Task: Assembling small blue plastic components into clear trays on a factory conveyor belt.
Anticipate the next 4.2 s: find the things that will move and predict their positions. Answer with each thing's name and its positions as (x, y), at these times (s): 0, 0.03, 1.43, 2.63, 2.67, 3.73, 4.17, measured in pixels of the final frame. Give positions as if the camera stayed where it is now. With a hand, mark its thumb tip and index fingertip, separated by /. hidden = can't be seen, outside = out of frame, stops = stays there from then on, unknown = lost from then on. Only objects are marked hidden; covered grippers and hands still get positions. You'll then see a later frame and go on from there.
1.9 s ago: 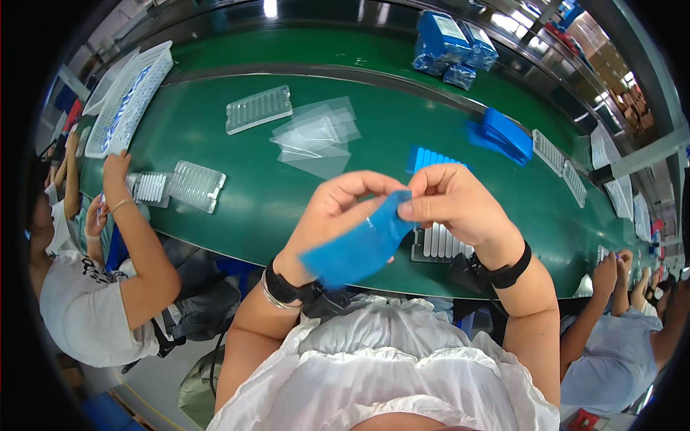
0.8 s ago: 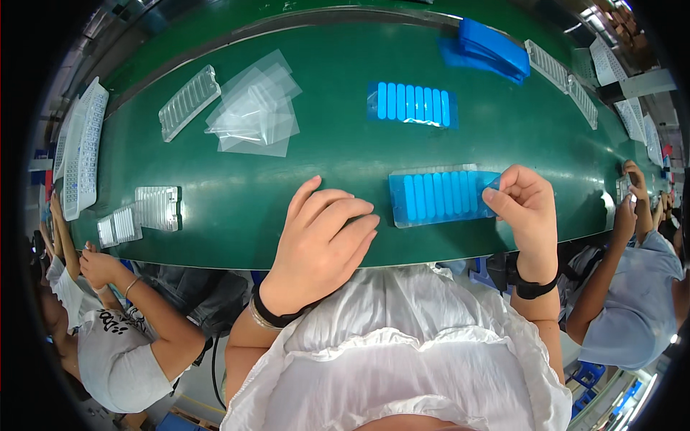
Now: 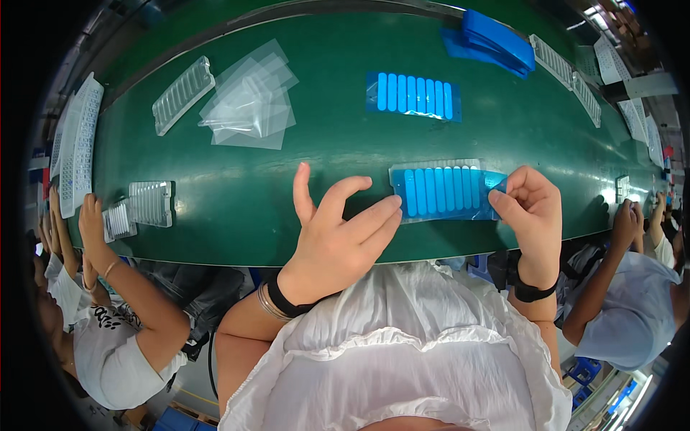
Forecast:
blue film sheet: (447, 193) (447, 193) (436, 179) (422, 94) (408, 82) (413, 56) (413, 56)
clear plastic tray: hidden hidden (165, 196) (165, 196) (165, 196) (181, 200) (403, 192)
left hand: (385, 224)/(390, 217) (385, 225)/(390, 218) (382, 221)/(386, 218) (396, 225)/(352, 137) (396, 223)/(354, 136) (187, 220)/(184, 176) (404, 218)/(445, 180)
right hand: (492, 193)/(500, 195) (492, 194)/(500, 195) (434, 208)/(434, 203) (467, 121)/(487, 100) (461, 118)/(483, 89) (559, 72)/(558, 56) (521, 50)/(525, 39)

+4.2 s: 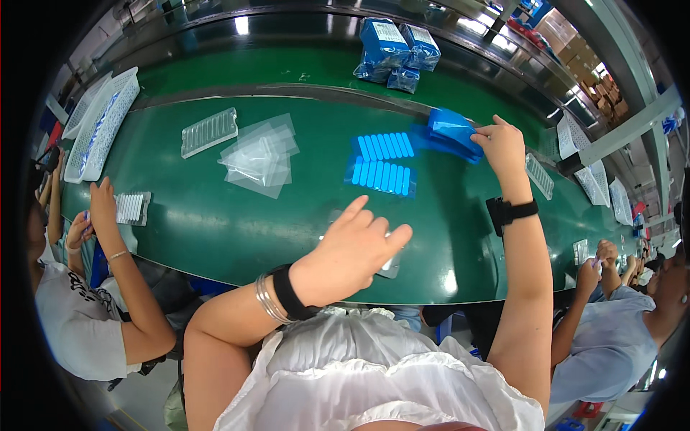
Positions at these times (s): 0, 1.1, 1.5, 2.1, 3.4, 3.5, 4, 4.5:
blue film sheet: (455, 129) (287, 235) (292, 198) (325, 132) (490, 266) (486, 265) (482, 275) (475, 271)
clear plastic tray: (364, 244) (392, 254) stops
left hand: (363, 264)/(397, 235) (293, 178)/(305, 168) (275, 167)/(290, 160) (256, 158)/(257, 155) (261, 165)/(236, 199) (241, 128)/(238, 130) (240, 155)/(241, 143) (228, 116)/(225, 108)
right hand: (474, 139)/(479, 129) (299, 184)/(303, 178) (283, 173)/(292, 168) (351, 114)/(362, 117) (524, 274)/(526, 284) (522, 274)/(524, 282) (513, 271)/(515, 281) (507, 272)/(511, 282)

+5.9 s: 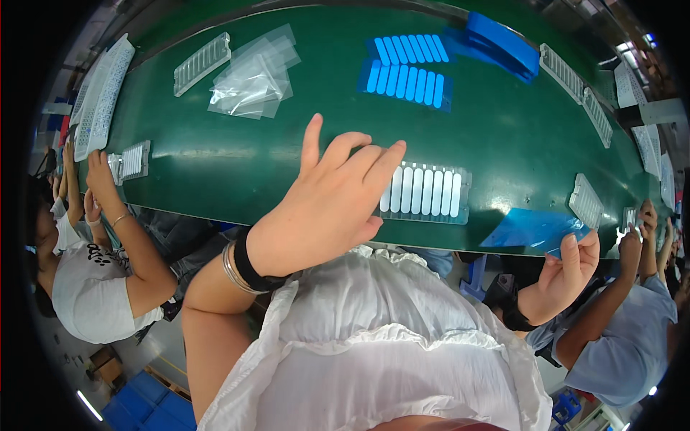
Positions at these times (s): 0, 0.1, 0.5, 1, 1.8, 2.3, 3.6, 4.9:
blue film sheet: (536, 231) (530, 218) (524, 199) (513, 205) (428, 191) (426, 193) (416, 190) (410, 48)
left hand: (370, 222)/(399, 149) (385, 237)/(400, 151) (418, 254)/(445, 204) (371, 202)/(381, 184) (359, 224)/(372, 217) (358, 218)/(368, 212) (355, 222)/(365, 213) (375, 189)/(373, 124)
right hand: (570, 233)/(573, 245) (568, 229)/(572, 240) (567, 218)/(572, 233) (554, 215)/(564, 228) (477, 189)/(492, 201) (469, 204)/(486, 207) (450, 203)/(448, 200) (445, 64)/(433, 48)

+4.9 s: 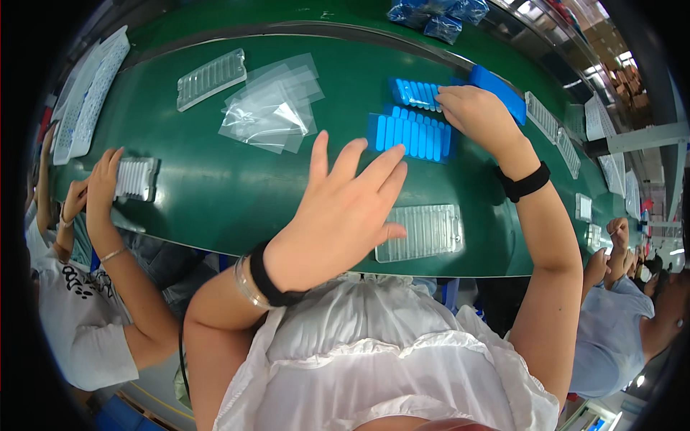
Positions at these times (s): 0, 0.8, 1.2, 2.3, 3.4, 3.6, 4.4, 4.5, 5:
blue film sheet: (418, 95) (414, 127) stops
blue film sheet: hidden hidden hidden (467, 86) (392, 238) (350, 242) (404, 193) (385, 224) (300, 182)
clear plastic tray: (419, 232) (471, 222) (545, 213) hidden hidden hidden hidden hidden hidden
clear plastic tray: (136, 178) (136, 178) (156, 187) (382, 224) (414, 225) stops
left hand: (394, 229)/(397, 172) (204, 216)/(211, 180) (150, 204)/(164, 155) (363, 250)/(385, 198) (379, 189)/(399, 158) (350, 179)/(363, 157) (327, 154)/(347, 115) (364, 195)/(397, 144) (304, 145)/(307, 128)
right hand: (447, 112)/(438, 96) (487, 245)/(484, 191) (550, 235)/(559, 194) (462, 66)/(466, 71) (400, 186)/(403, 177) (364, 180)/(367, 172) (460, 181)/(469, 175) (432, 186)/(440, 178) (346, 130)/(358, 126)

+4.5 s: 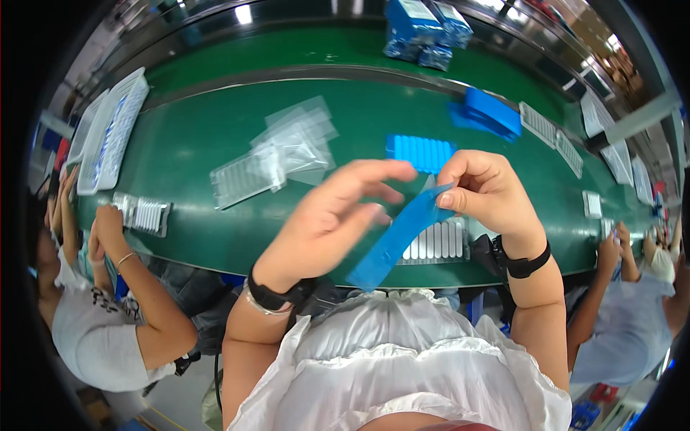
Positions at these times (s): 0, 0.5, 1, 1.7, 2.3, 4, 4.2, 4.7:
blue film sheet: (400, 237) (332, 207) (477, 152) (440, 242) (439, 244) (415, 233) (427, 151) (422, 155)
clear plastic tray: (433, 241) (433, 241) (433, 241) (433, 241) (433, 241) (433, 241) (433, 241) (337, 155)
transparent backing sheet: hidden (333, 177) (313, 179) (312, 185) stops
left hand: (380, 214)/(403, 170) (328, 178)/(329, 164) (279, 193)/(285, 160) (381, 265)/(394, 259) (383, 270)/(393, 264) (393, 268)/(376, 208) (406, 267)/(388, 197) (317, 191)/(309, 156)
right hand: (435, 201)/(442, 194) (361, 163)/(370, 159) (514, 147)/(526, 154) (471, 236)/(482, 238) (473, 240)/(485, 244) (455, 247)/(469, 249) (454, 156)/(464, 154) (514, 240)/(535, 180)

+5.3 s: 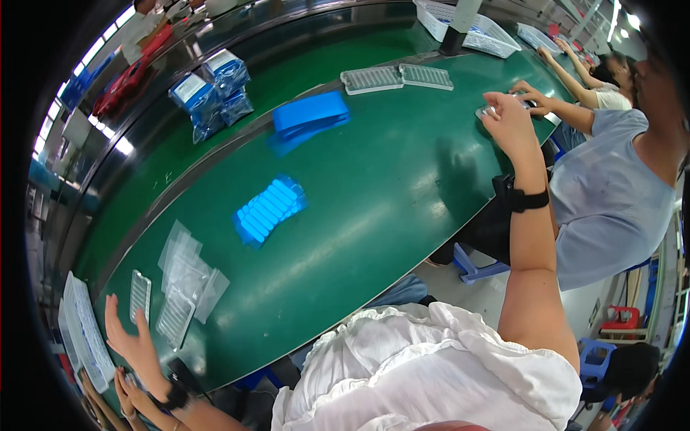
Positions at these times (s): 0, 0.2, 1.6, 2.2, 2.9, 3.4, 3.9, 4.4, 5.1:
blue film sheet: hidden hidden (277, 119) (271, 309) (223, 365) (231, 402) (245, 375) (256, 373) (241, 381)
clear plastic tray: (487, 114) (485, 116) (305, 266) stops
clear plastic tray: (176, 316) (176, 316) (176, 316) (176, 316) (176, 316) (175, 296) (459, 166) (369, 164) (149, 243)
left hand: (135, 313)/(113, 296) (188, 335)/(160, 311) (286, 306)/(242, 271) (216, 312)/(225, 264) (197, 337)/(201, 331) (211, 374)/(215, 382) (232, 346)/(231, 359) (247, 345)/(249, 340) (223, 355)/(228, 356)
right hand: (486, 114)/(487, 96) (496, 110)/(492, 86) (300, 112)/(293, 103) (240, 273)/(242, 262) (173, 284)/(162, 262) (209, 294)/(180, 265) (469, 187)/(483, 152) (397, 177)/(379, 124) (158, 255)/(149, 223)

